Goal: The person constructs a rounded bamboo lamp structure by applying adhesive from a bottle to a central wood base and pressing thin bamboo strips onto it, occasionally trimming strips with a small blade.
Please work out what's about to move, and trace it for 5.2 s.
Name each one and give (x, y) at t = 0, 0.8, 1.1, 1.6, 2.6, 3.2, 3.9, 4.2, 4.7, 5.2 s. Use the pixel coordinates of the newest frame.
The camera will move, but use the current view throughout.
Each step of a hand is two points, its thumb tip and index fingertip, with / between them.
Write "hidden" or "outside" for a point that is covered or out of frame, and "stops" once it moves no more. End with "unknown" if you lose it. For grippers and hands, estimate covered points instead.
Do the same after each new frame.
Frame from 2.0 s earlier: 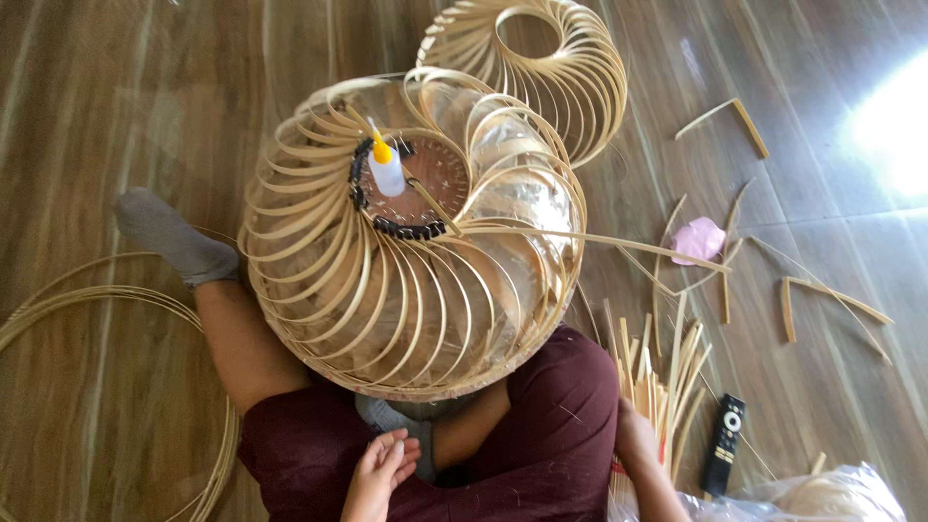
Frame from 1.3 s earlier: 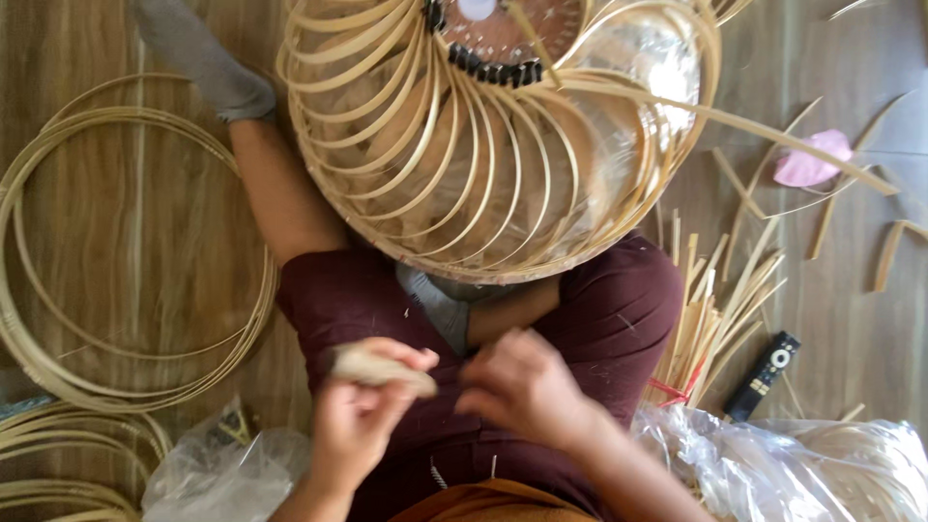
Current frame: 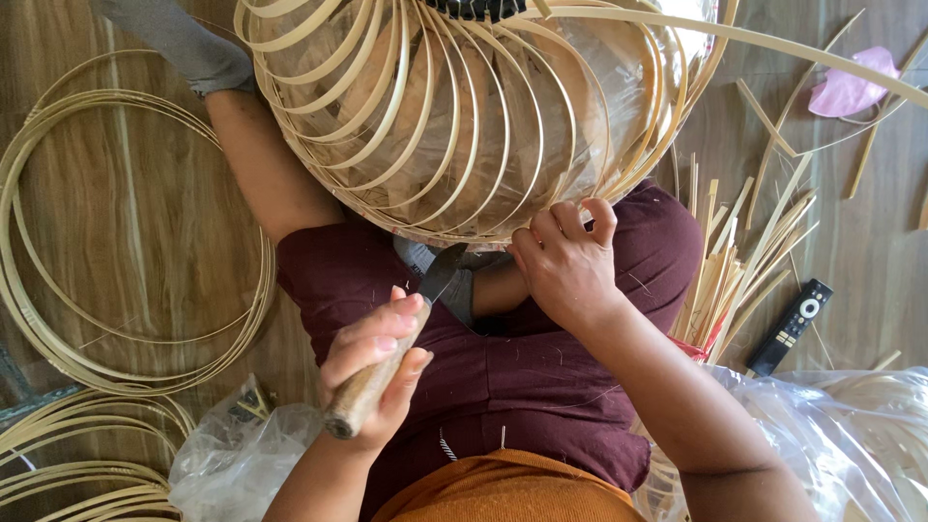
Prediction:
round bamboo lamp frame on mold: (486, 73) (493, 76) (491, 74) (496, 13) (545, 14) stops
wooden-handled knife: (394, 345) (361, 280) (414, 313) (421, 351) (442, 342) (439, 317) (454, 308) (456, 313) (460, 289) (597, 333)
thin bamboo strip: (747, 36) (747, 36) (747, 36) (747, 36) (651, 194) (599, 195) (590, 194) (589, 194) (581, 176) hidden
left hand: (428, 356)/(390, 342) (382, 280)/(335, 257) (470, 312)/(435, 279) (463, 309)/(441, 283) (473, 332)/(450, 309) (467, 324)/(444, 301) (485, 306)/(460, 282) (489, 304)/(459, 285) (483, 281)/(456, 258) (575, 320)/(578, 264)
right hand: (511, 248)/(522, 239) (516, 252)/(514, 246) (513, 257)/(511, 251) (514, 256)/(504, 236) (643, 238)/(640, 212) (570, 224)/(584, 212) (539, 222)/(553, 211) (536, 224)/(550, 214) (525, 220)/(544, 212) (499, 252)/(502, 233)

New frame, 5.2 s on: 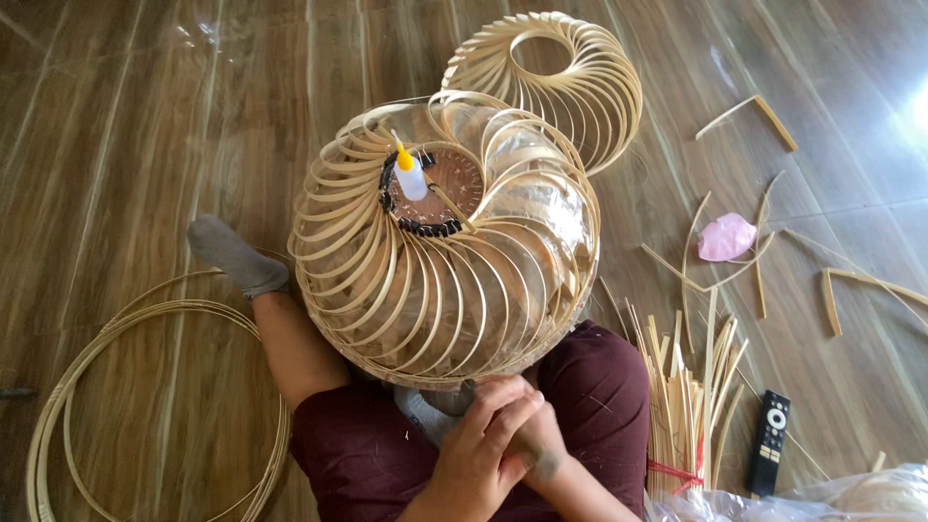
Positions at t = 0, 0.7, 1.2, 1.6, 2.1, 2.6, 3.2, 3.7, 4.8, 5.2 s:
round bamboo lamp frame on mold: (444, 239) (446, 244) (451, 248) (450, 244) (449, 242) (441, 270) (447, 271) (444, 265) (408, 267) (408, 267)
wooden-handled knife: (525, 438) (705, 360) (665, 450) (665, 450) (665, 450) (665, 450) (665, 450) (665, 450) hidden hidden
thin bamboo strip: hidden hidden hidden hidden hidden hidden (696, 384) (701, 354) (490, 418) (502, 423)
left hand: (535, 450)/(522, 400) (487, 433)/(475, 385) (478, 426)/(478, 384) (475, 421)/(491, 384) (403, 419)/(429, 381) (338, 420)/(336, 394) (349, 428)/(351, 410) (411, 433)/(416, 414) (427, 379)/(428, 344) (448, 372)/(449, 364)
right hand: (481, 410)/(480, 393) (694, 375)/(717, 382) (664, 372)/(674, 367) (603, 298)/(586, 293) (549, 353)/(550, 339) (526, 469)/(514, 450) (674, 404)/(691, 410) (691, 374)/(688, 384) (506, 425)/(500, 421) (512, 432)/(508, 420)

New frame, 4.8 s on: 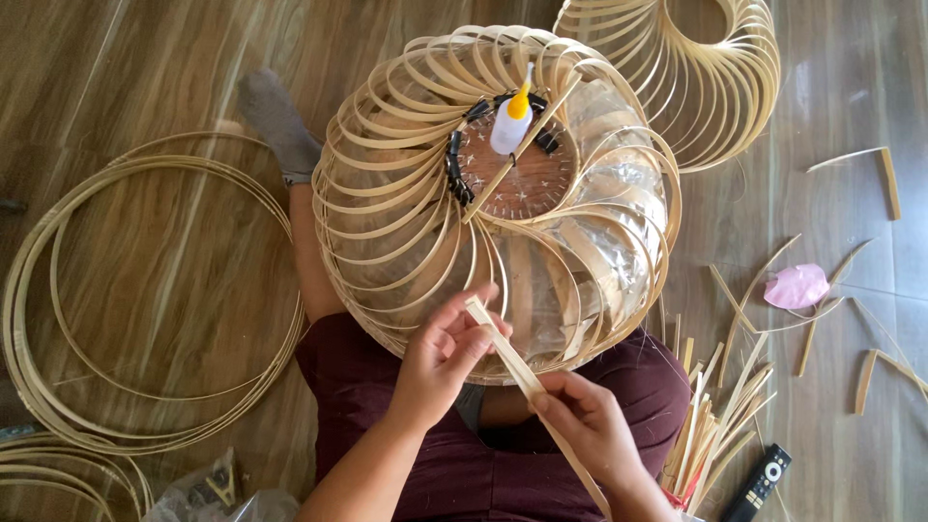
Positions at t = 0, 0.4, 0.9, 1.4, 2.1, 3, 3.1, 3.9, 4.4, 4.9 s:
round bamboo lamp frame on mold: (496, 203) (496, 203) (480, 211) (462, 213) (458, 212) (463, 209) (464, 209) (460, 204) (459, 203) (469, 211)
thin bamboo strip: (534, 391) (538, 398) (578, 319) (570, 307) (581, 329) (592, 334) (590, 334) (574, 312) (564, 302) (601, 342)
left hand: (489, 335)/(496, 296) (504, 331)/(504, 322) (507, 299)/(514, 258) stops
right hand: (537, 400)/(530, 392) (537, 407)/(535, 392) (577, 340)/(586, 309) (564, 315)/(570, 290) (601, 304)/(589, 275) (596, 295)/(588, 274) (590, 292)/(581, 269) (584, 292)/(571, 268) (572, 282)/(561, 261) (695, 332)/(688, 298)

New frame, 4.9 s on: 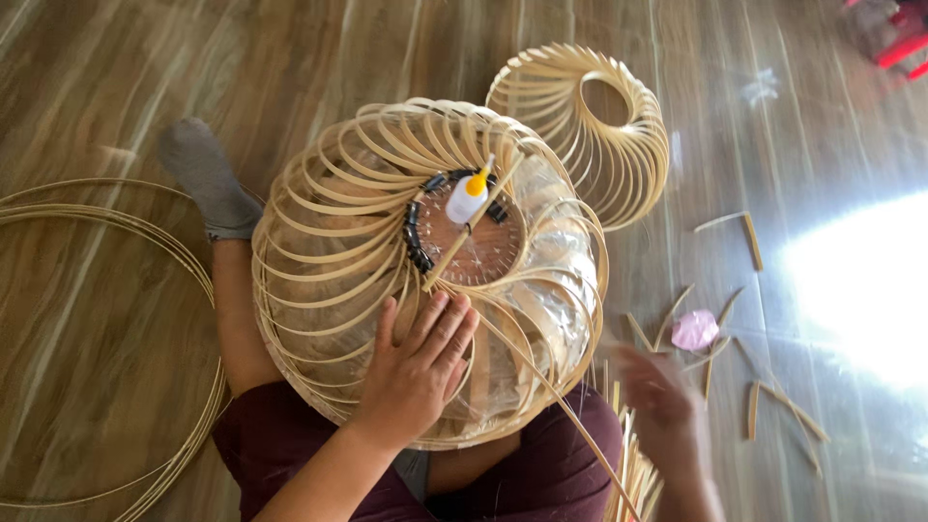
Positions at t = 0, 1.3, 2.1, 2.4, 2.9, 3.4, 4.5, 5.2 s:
round bamboo lamp frame on mold: (429, 271) (488, 281) (475, 287) (473, 284) (474, 287) (473, 285) (439, 272) (429, 272)
thin bamboo strip: (558, 399) (598, 428) (588, 427) (588, 422) (590, 425) (590, 423) (531, 371) (526, 362)
thin bamboo strip: hidden hidden (634, 424) (635, 422) (649, 425) (654, 384) (530, 339) (523, 330)
left hand: (467, 362)/(475, 313) (481, 366)/(499, 321) (470, 364)/(492, 319) (469, 363)/(493, 320) (473, 364)/(494, 320) (475, 359)/(491, 317) (470, 363)/(478, 313) (465, 361)/(475, 313)
right hand: (632, 381)/(625, 351) (618, 462)/(617, 454) (608, 454)/(608, 439) (614, 441)/(619, 440) (624, 447)/(635, 459) (638, 371)/(638, 351) (551, 356)/(533, 330) (545, 357)/(530, 333)

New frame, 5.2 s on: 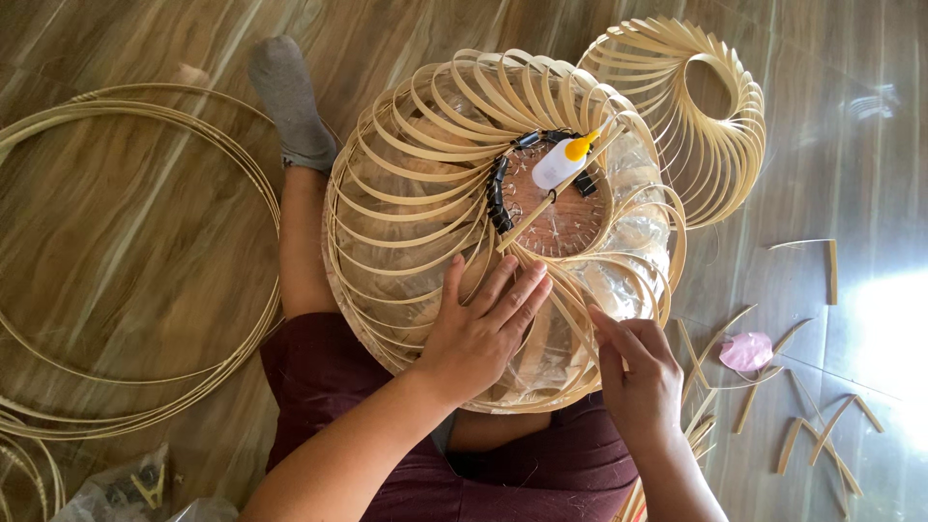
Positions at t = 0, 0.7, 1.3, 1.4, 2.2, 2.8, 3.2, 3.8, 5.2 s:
round bamboo lamp frame on mold: (503, 228) (498, 227) (498, 225) (502, 223) (514, 254) (515, 246) (520, 249) (520, 251) (525, 241)
glue bottle with yellow nozzle: (561, 161) (561, 161) (561, 161) (561, 161) (558, 170) (652, 261) (649, 294) (639, 298) (626, 270)
thin bamboo strip: (589, 336) (586, 342) (582, 337) (584, 338) (605, 364) (621, 384) (618, 378) (618, 383) (614, 362)
thin bamboo strip: (590, 304) (588, 307) (585, 303) (587, 301) (612, 336) (631, 363) (628, 360) (626, 361) (618, 340)
right hand: (606, 337)/(596, 309) (603, 338)/(594, 310) (597, 331)/(591, 306) (599, 329)/(593, 303) (538, 191)/(584, 154) (649, 272)/(643, 253) (646, 311)/(641, 281) (641, 315)/(632, 288) (625, 275)/(631, 255)

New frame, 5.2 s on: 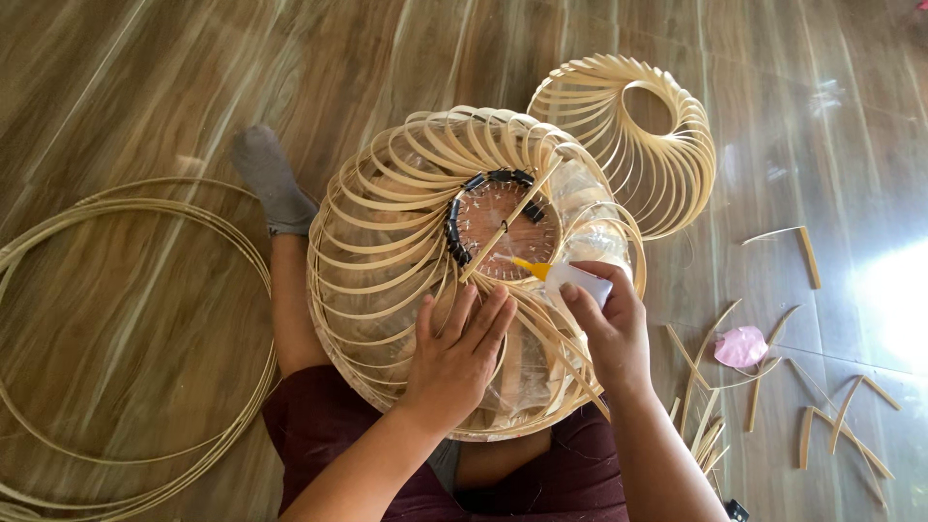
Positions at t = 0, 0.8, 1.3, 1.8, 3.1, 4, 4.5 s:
glue bottle with yellow nozzle: (571, 283) (540, 291) (555, 298) (559, 296) (502, 199) stops
thin bamboo strip: (573, 370) (546, 345) (552, 346) (553, 345) (563, 362) (563, 365) (557, 358)
black binder clip: (532, 212) (532, 212) (532, 212) (532, 212) (532, 212) (535, 219) (484, 269)
right hand: (568, 287)/(574, 268) (528, 294)/(549, 272) (543, 299)/(564, 278) (547, 298)/(567, 277) (539, 229)/(556, 220) (536, 230)/(546, 208) (494, 273)/(495, 260)

